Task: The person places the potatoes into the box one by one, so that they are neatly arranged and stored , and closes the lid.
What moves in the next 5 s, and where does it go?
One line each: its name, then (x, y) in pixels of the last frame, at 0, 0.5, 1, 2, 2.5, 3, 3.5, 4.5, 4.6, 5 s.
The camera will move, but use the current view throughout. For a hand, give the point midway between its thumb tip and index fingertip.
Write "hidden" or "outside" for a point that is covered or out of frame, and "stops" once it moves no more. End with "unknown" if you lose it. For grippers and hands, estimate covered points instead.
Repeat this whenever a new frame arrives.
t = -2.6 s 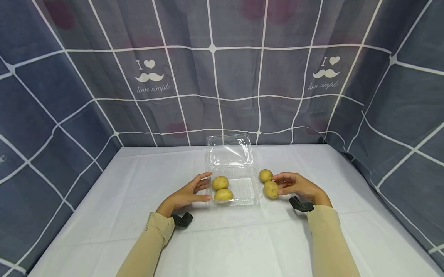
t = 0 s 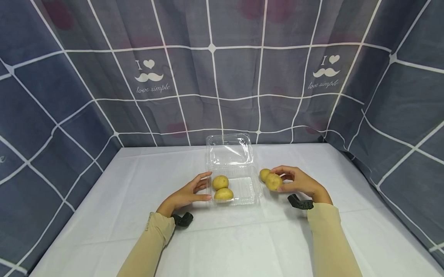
large yellow potato: (273, 182) (269, 178) (263, 177) (251, 180) (246, 182) (243, 185) (243, 188) (242, 191) stops
right hand: (274, 183) (269, 178) (264, 178) (250, 181) (245, 183) (242, 186) (244, 190) stops

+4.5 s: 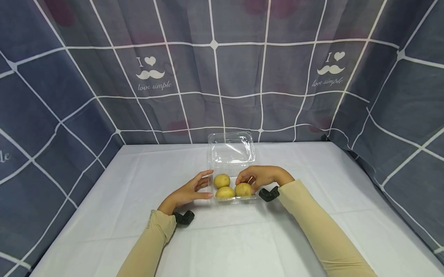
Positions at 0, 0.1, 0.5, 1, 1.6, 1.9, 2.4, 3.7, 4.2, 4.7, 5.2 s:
right hand: (245, 192) (245, 192) (245, 192) (242, 191) (242, 193) (243, 193) (242, 192) (253, 170) (264, 163) (271, 163) (272, 166)

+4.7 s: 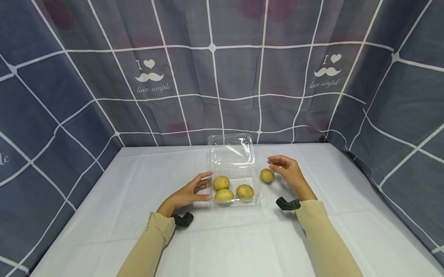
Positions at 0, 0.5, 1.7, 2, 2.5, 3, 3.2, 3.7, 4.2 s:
small yellow potato: (267, 176) (267, 176) (266, 176) (267, 175) (268, 174) (267, 169) (265, 168) (259, 170) (253, 173)
right hand: (269, 164) (270, 167) (266, 176) (267, 175) (268, 173) (268, 169) (266, 169) (260, 171) (253, 174)

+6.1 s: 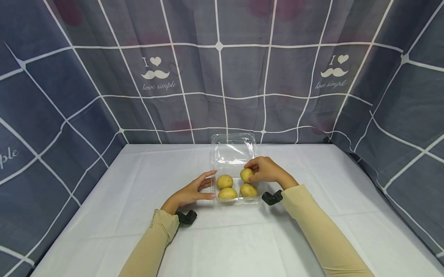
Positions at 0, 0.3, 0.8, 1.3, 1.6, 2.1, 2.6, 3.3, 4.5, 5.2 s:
small yellow potato: (247, 175) (245, 176) (242, 178) (240, 181) stops
right hand: (245, 176) (244, 177) (241, 179) (242, 180) (242, 180) (245, 174) (251, 165) (257, 159) stops

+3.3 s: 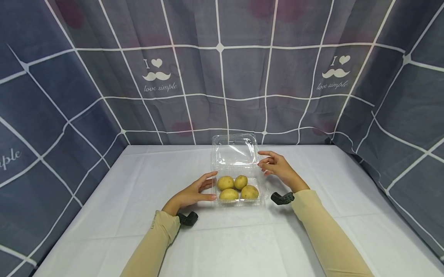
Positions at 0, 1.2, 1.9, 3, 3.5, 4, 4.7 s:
clear plastic box's hinged lid: (235, 151) (235, 151) (235, 149) (237, 152) (238, 158) (239, 162) (239, 168)
left hand: (215, 186) (215, 186) (215, 186) (213, 182) (211, 179) stops
right hand: (258, 160) (257, 161) (259, 161) (264, 165) (266, 165) stops

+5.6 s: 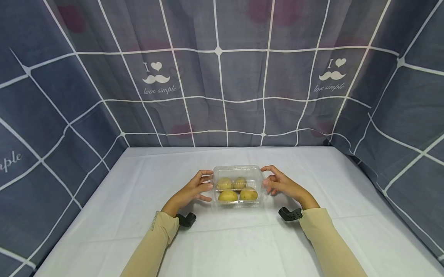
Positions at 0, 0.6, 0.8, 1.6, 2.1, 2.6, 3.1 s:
left hand: (211, 180) (213, 185) (213, 186) stops

